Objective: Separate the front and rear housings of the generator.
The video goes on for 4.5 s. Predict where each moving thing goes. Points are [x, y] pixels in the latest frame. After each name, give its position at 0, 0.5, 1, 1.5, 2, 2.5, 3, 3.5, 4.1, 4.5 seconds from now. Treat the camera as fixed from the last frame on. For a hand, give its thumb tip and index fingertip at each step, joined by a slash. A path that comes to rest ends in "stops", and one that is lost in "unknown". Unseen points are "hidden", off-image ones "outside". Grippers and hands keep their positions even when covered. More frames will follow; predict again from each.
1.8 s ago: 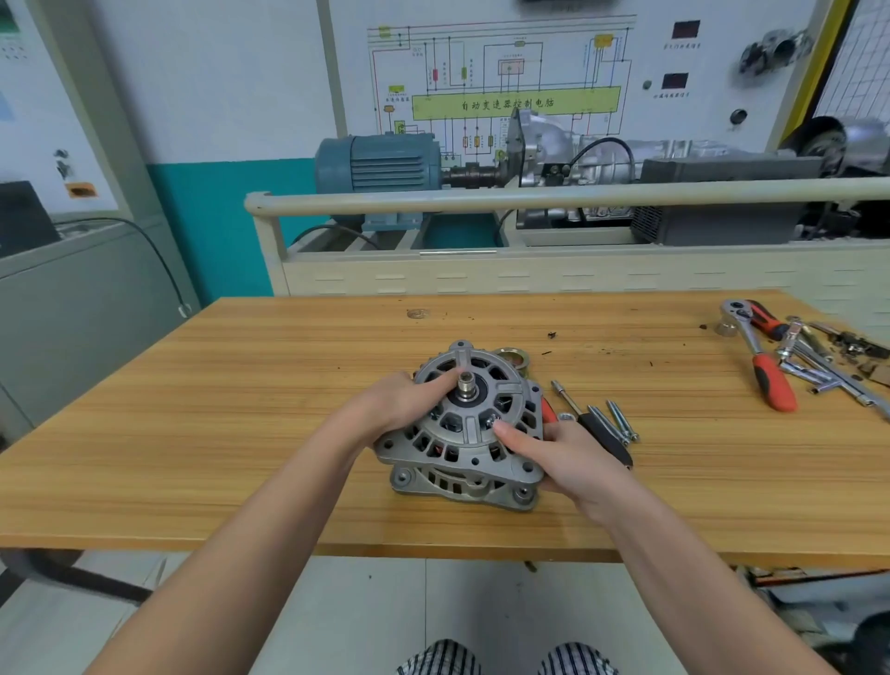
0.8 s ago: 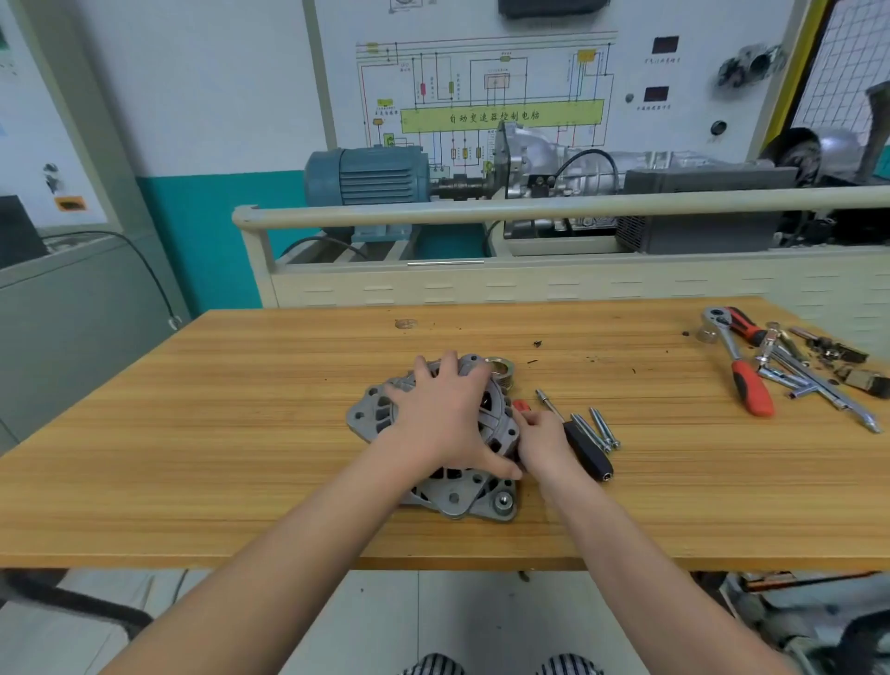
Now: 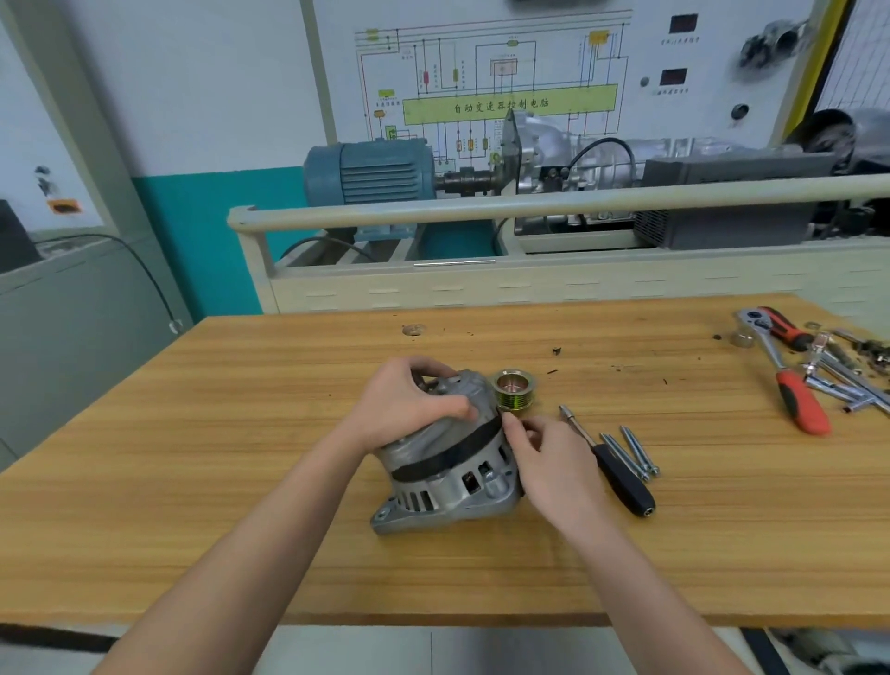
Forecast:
silver generator (alternator): [448, 452] [391, 427] [420, 452] [417, 449] [419, 447] [422, 457] [437, 463] stops
left hand: [477, 408]/[464, 376] [396, 367]/[390, 377] [428, 407]/[422, 406] [405, 417]/[417, 415] [419, 410]/[426, 407] [418, 463]/[424, 379] [421, 417]/[429, 391] [421, 416]/[433, 392] [422, 422]/[437, 390] [415, 432]/[432, 394]
right hand: [502, 411]/[500, 422] [400, 401]/[425, 388] [450, 428]/[454, 404] [446, 420]/[441, 401] [444, 416]/[442, 393] [439, 431]/[433, 410] [459, 440]/[446, 423] stops

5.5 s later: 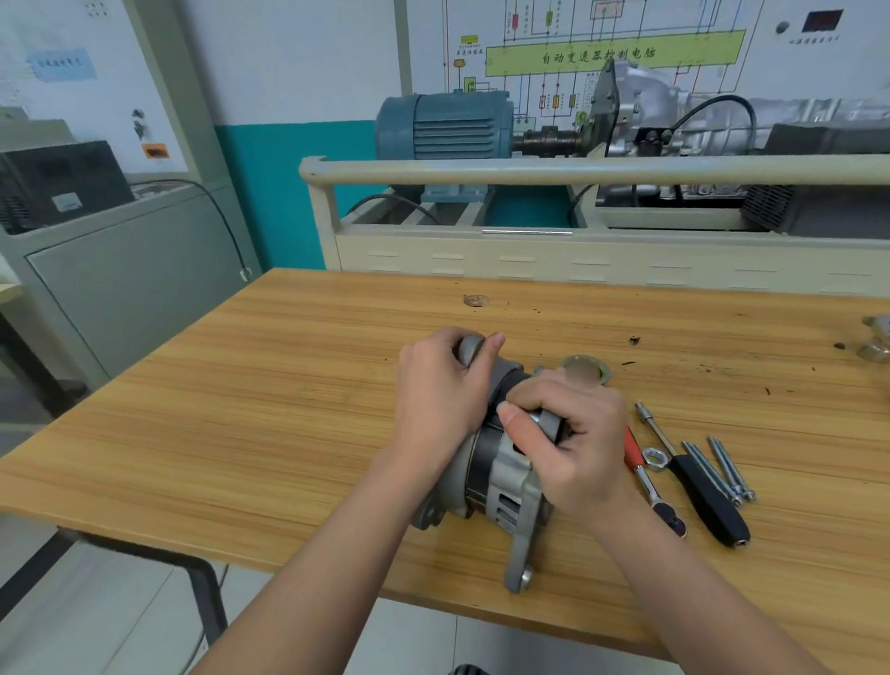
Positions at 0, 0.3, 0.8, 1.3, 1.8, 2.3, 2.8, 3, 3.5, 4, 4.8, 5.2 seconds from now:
silver generator (alternator): [489, 448] [490, 449] [518, 452] [513, 463] [503, 459] [517, 466] [566, 460] [548, 459] [513, 459] [512, 452] stops
left hand: [496, 327]/[486, 343] [501, 326]/[494, 339] [484, 372]/[476, 360] [477, 398]/[465, 372] [482, 407]/[450, 411] [520, 496]/[469, 437] [574, 499]/[508, 421] [551, 478]/[477, 388] [495, 428]/[474, 421] [493, 400]/[489, 382] [460, 359]/[461, 413] [479, 346]/[469, 385]
right hand: [506, 393]/[505, 416] [505, 392]/[504, 413] [572, 352]/[537, 357] [561, 398]/[540, 377] [537, 380]/[529, 370] [557, 395]/[526, 378] [607, 405]/[605, 400] [590, 402]/[578, 393] [559, 393]/[546, 378] [490, 357]/[484, 349] [453, 330]/[497, 358] [504, 328]/[494, 343]

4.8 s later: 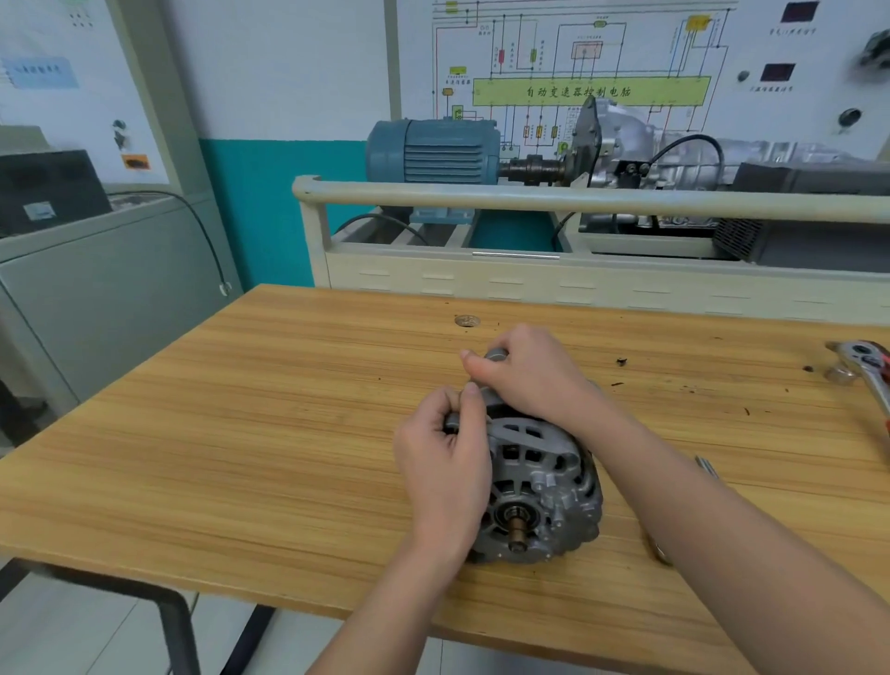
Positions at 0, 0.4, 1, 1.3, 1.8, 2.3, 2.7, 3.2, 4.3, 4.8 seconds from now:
silver generator (alternator): [524, 466] [523, 471] [518, 493] [512, 497] [519, 493] [528, 493] [528, 490] [515, 493] [493, 464] [467, 455]
left hand: [471, 382]/[474, 436] [487, 369]/[478, 407] [525, 375]/[509, 376] [507, 387]/[490, 393] [521, 391]/[502, 387] [539, 391]/[525, 383] [548, 394]/[535, 385] [519, 391]/[503, 388] [489, 380]/[478, 376] [429, 384]/[425, 394]
right hand: [457, 352]/[501, 380] [507, 351]/[497, 365] [541, 350]/[566, 412] [526, 412]/[566, 431] [548, 419]/[578, 437] [562, 423]/[597, 442] [568, 423]/[600, 444] [535, 405]/[572, 436] [552, 578]/[576, 445] [473, 557]/[532, 432]

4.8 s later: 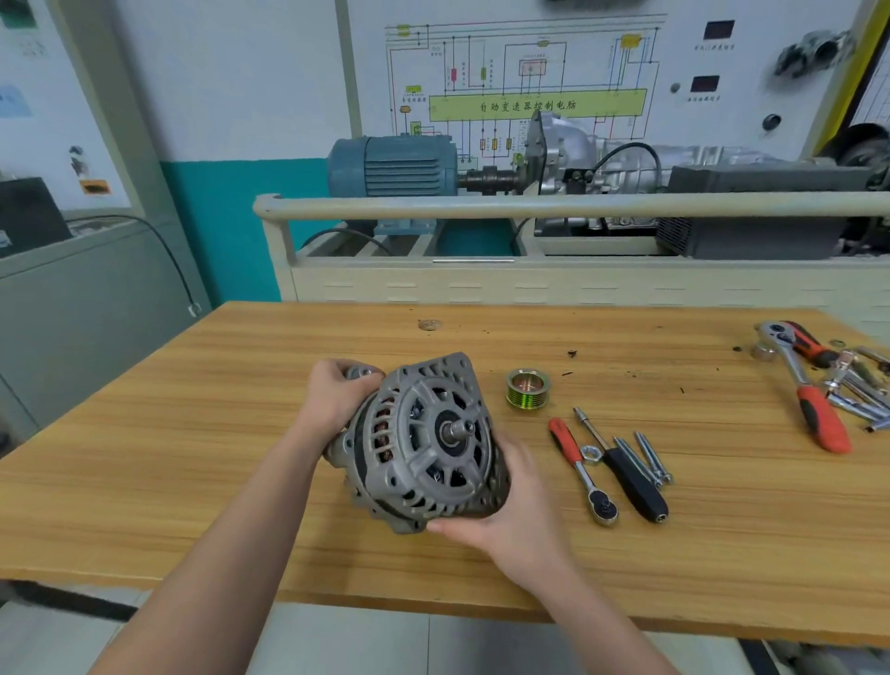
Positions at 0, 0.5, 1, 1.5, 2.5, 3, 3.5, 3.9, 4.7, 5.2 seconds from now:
silver generator (alternator): [420, 443] [407, 448] [436, 452] [446, 455] [447, 451] [455, 451] [455, 449] [467, 438] [474, 445] [473, 452]
left hand: [385, 382]/[381, 391] [348, 381]/[359, 397] [359, 394]/[384, 403] [424, 517]/[400, 402] [427, 522]/[400, 425] [454, 509]/[425, 411] [456, 535]/[425, 394] [454, 522]/[422, 394] [456, 510]/[430, 387] [449, 529]/[420, 387]
right hand: [421, 529]/[477, 417] [413, 524]/[465, 433] [470, 518]/[497, 436] [474, 522]/[511, 461] [400, 487]/[393, 492] [386, 456]/[363, 450] [406, 353]/[443, 361] [512, 381]/[527, 408] [511, 491]/[515, 507] [460, 569]/[410, 494]

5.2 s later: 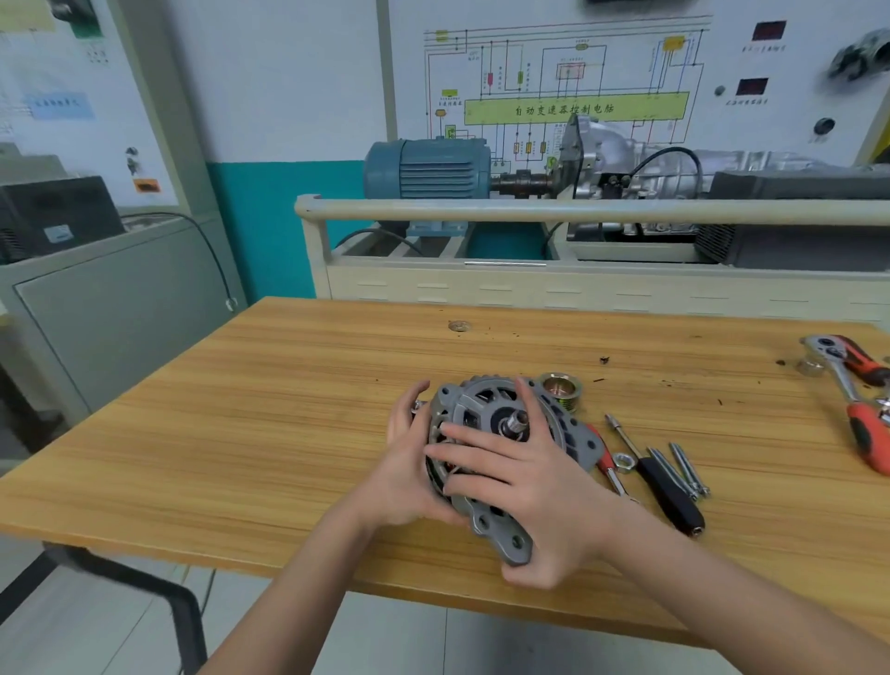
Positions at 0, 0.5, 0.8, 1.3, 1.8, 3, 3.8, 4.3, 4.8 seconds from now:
silver generator (alternator): [506, 452] [512, 437] [506, 437] [505, 457] [498, 461] [504, 461] [482, 444] [521, 454] [531, 462]
left hand: [481, 526]/[454, 385] [493, 502]/[464, 388] [493, 501]/[462, 389] [480, 524]/[451, 395] [425, 399]/[428, 408] [460, 384]/[449, 397] [423, 412]/[431, 411] [454, 411]/[447, 422] [457, 409]/[464, 417]
right hand: [491, 566]/[443, 489] [490, 510]/[462, 479] [503, 411]/[481, 386] [424, 375]/[447, 401] [415, 393]/[438, 405] [479, 366]/[490, 376] [511, 376]/[501, 365] [514, 351]/[508, 354] [437, 394]/[465, 405]

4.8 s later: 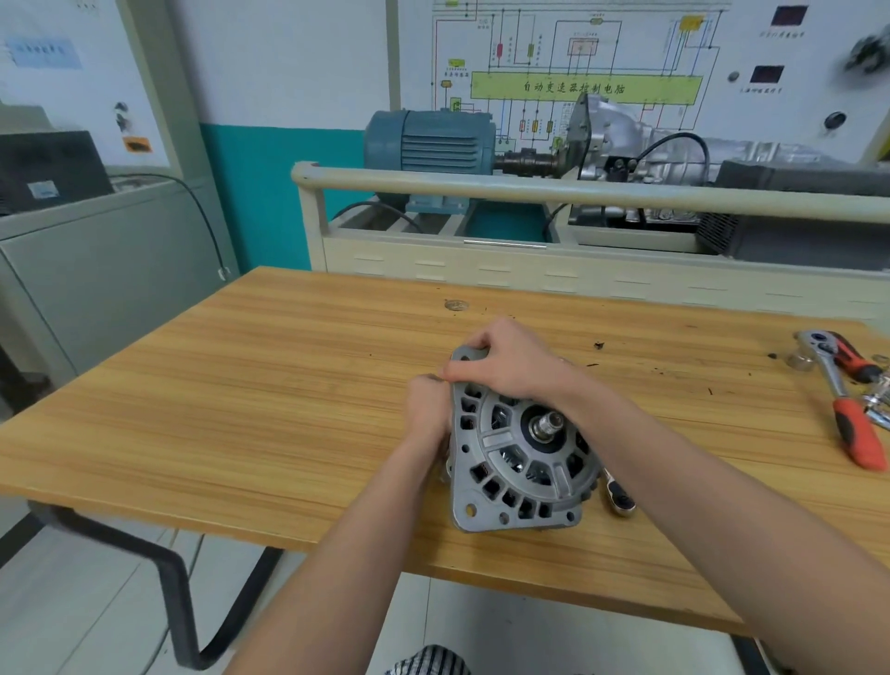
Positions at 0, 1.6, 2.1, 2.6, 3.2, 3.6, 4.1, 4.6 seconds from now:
silver generator (alternator): [521, 441] [519, 436] [517, 435] [517, 434] [523, 436] [526, 438] [544, 439] [535, 441]
left hand: [451, 386]/[457, 394] [470, 377]/[457, 382] unknown
right hand: [432, 369]/[459, 381] [502, 337]/[517, 361] [546, 337]/[555, 367] [536, 402]/[566, 372] [536, 425]/[556, 380] [534, 428]/[560, 410] [556, 419]/[576, 411] [538, 417]/[550, 367]

